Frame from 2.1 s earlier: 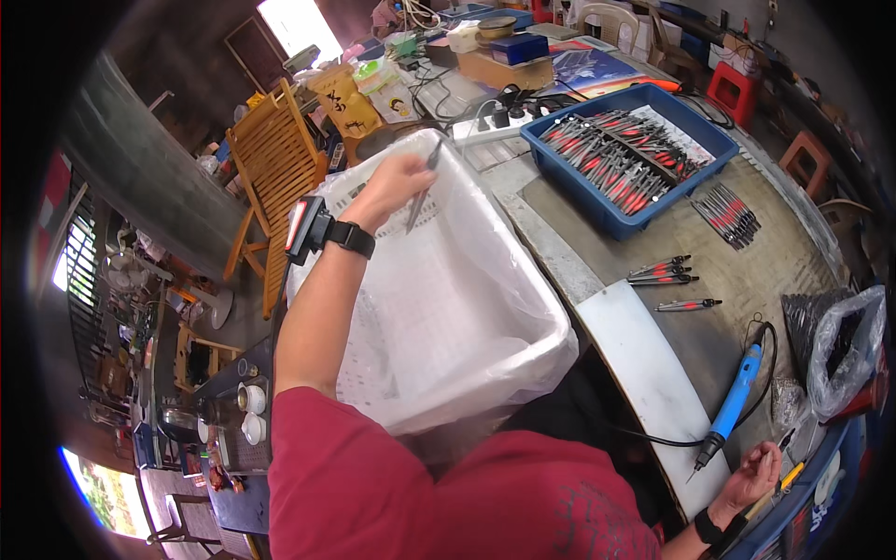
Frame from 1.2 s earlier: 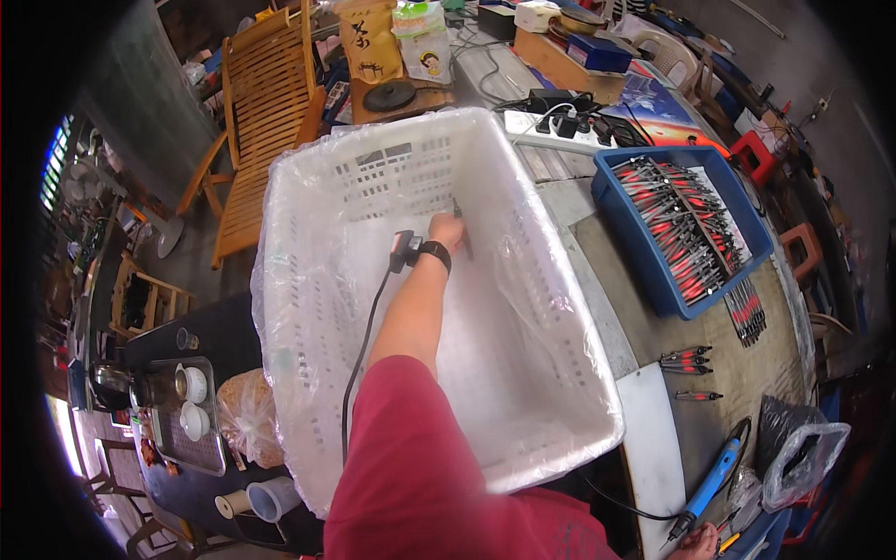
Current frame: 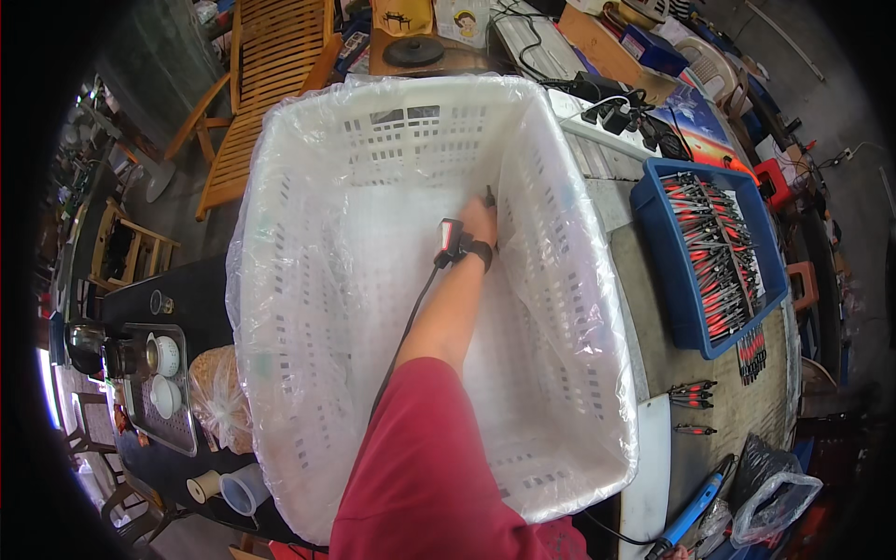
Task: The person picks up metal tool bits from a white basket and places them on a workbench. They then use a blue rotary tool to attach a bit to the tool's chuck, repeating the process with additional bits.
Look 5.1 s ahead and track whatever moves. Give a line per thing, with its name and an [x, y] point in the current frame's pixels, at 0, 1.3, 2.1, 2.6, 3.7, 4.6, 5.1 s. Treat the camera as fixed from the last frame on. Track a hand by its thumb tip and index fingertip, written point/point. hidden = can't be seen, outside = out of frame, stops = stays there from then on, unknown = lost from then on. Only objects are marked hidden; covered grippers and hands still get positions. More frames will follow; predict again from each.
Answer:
metal drawing compass with red grip: [693, 386] [693, 386] [693, 386] [693, 386] [718, 387] [457, 214] [477, 223]
left hand: [483, 206]/[486, 207] [481, 210]/[482, 213] [721, 365]/[721, 358] [674, 377]/[662, 368] [705, 390]/[699, 380] [461, 215]/[452, 219] [479, 224]/[475, 230]
right hand: [674, 556]/[675, 548] [676, 554]/[674, 550] [667, 553]/[665, 548] [664, 551]/[661, 547] [662, 553]/[662, 549] [578, 498]/[589, 478] [562, 475]/[571, 451]

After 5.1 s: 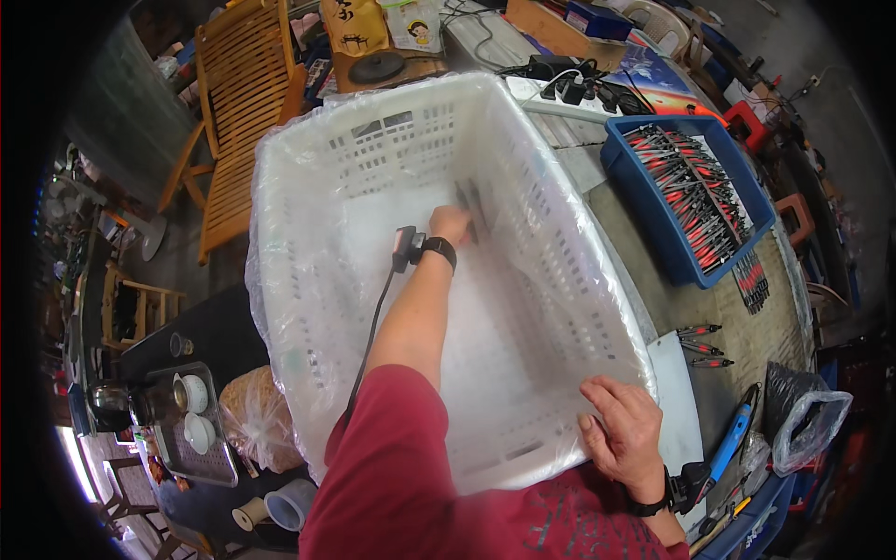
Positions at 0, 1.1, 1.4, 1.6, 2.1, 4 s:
metal drawing compass with red grip: [699, 330] [699, 330] [699, 330] [699, 330] [699, 330] [605, 160]
left hand: [469, 213]/[466, 220] [467, 208]/[464, 206] [471, 208]/[467, 210] [460, 192]/[455, 200] [693, 281]/[691, 273] [610, 152]/[604, 159]
right hand: [588, 418]/[591, 391] [589, 418]/[590, 393] [588, 418]/[590, 392] [588, 418]/[593, 390] [637, 447]/[654, 429] [838, 362]/[847, 310]

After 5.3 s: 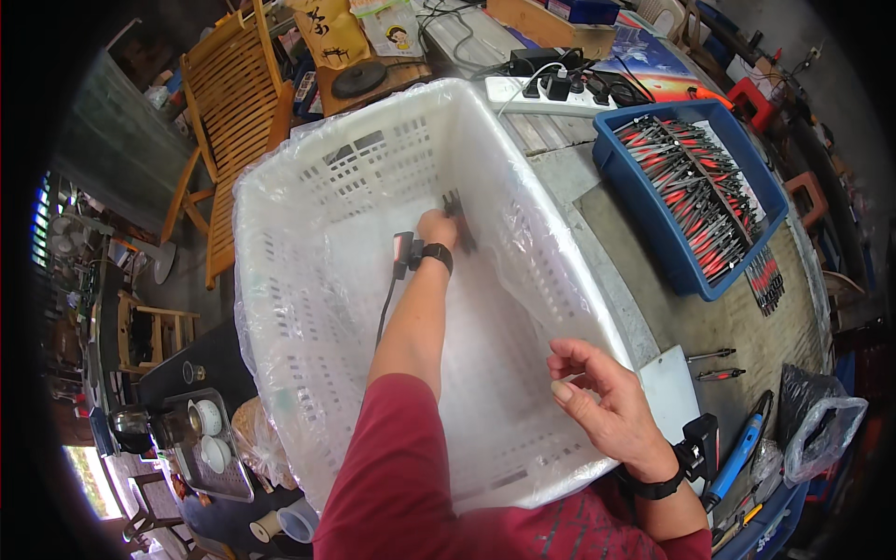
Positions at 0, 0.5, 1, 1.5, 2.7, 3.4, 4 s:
metal drawing compass with red grip: [710, 354] [710, 354] [710, 354] [721, 355] [416, 219] [448, 225] [448, 223]
left hand: [451, 219]/[450, 224] [446, 212]/[445, 220] [499, 135]/[501, 139] [700, 352]/[702, 337] [422, 219]/[415, 223] [448, 226]/[442, 231] [441, 220]/[439, 228]
right hand: [559, 392]/[556, 348] [556, 393]/[556, 350] [536, 397]/[541, 365] [586, 483]/[599, 468] [544, 384]/[550, 330] [557, 383]/[566, 327] [557, 394]/[565, 340]

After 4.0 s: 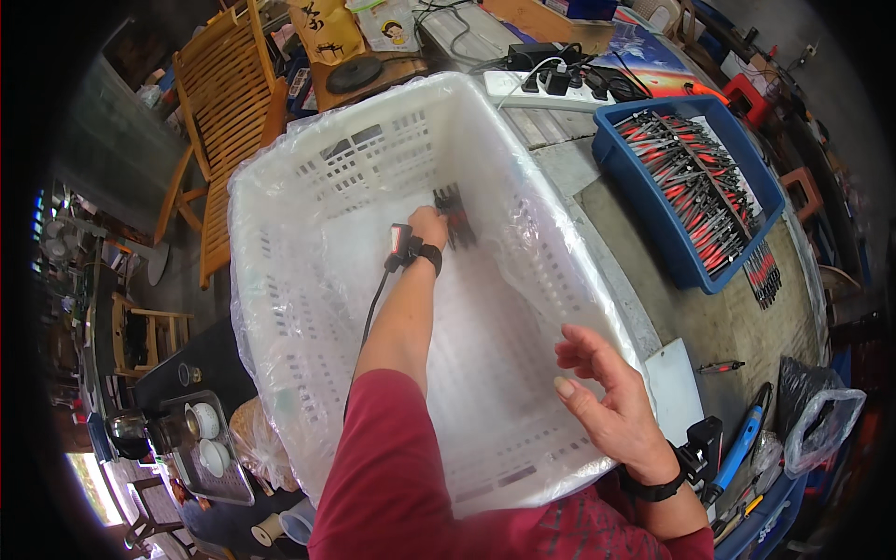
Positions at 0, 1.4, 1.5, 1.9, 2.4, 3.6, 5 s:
metal drawing compass with red grip: [721, 367] [721, 367] [721, 367] [721, 367] [721, 367] [716, 360] [759, 398]
left hand: [438, 216]/[436, 223] [442, 217]/[430, 226] [439, 217]/[431, 226] [437, 217]/[438, 226] [425, 151]/[419, 158] [709, 359]/[710, 348] [761, 413]/[743, 423]
right hand: [563, 388]/[570, 334] [556, 389]/[563, 334] [555, 390]/[562, 335] [556, 391]/[561, 339] [566, 411]/[568, 374] [637, 487]/[640, 479] [735, 444]/[730, 452]

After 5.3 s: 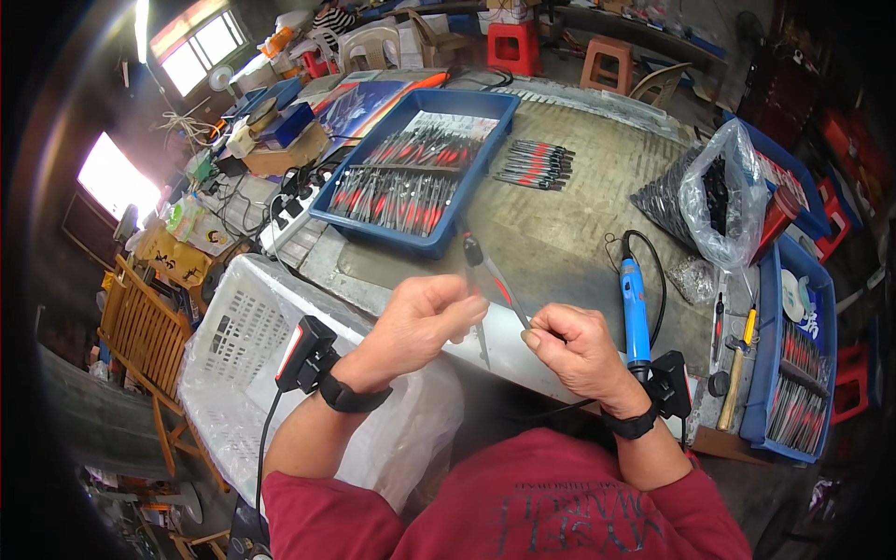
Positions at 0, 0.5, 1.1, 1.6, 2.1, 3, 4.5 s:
metal drawing compass with red grip: [489, 286] [481, 292] [481, 295] [476, 303] [477, 298] [492, 306] [262, 316]
left hand: [486, 303]/[472, 322] [466, 319]/[508, 318] [486, 320]/[499, 326] [482, 321]/[486, 333] [467, 339]/[502, 322] [494, 342]/[500, 342] [270, 313]/[279, 313]
right hand: [529, 337]/[537, 339] [505, 369]/[504, 380] [490, 370]/[492, 375] [517, 353]/[526, 356] [516, 374]/[529, 381] [495, 383]/[502, 387] [543, 291]/[544, 298]

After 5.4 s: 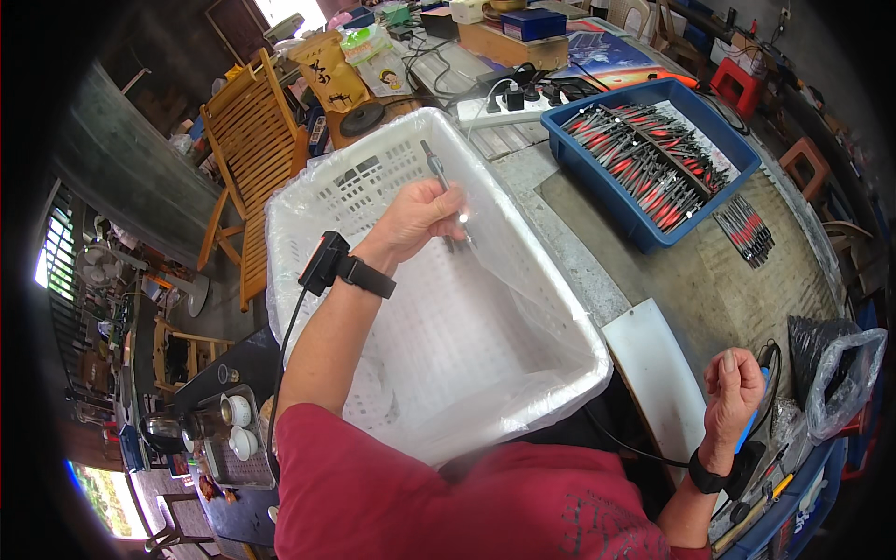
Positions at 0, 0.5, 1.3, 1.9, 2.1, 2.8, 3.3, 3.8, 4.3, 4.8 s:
metal drawing compass with red grip: [447, 193] [451, 193] [423, 210] [437, 235] [437, 236] hidden hidden hidden hidden hidden
blue electric screwdriver: [750, 417] [750, 417] [750, 417] [750, 417] [750, 417] [750, 417] [731, 423] [732, 412] [735, 420] [735, 420]
left hand: [457, 191]/[463, 203] [455, 197]/[467, 201] [431, 206]/[432, 214] [440, 231]/[437, 238] [436, 235]/[432, 240] [416, 235]/[415, 240] [400, 194]/[399, 203] [406, 112]/[411, 124] [569, 140]/[562, 157] [555, 163]/[556, 170]

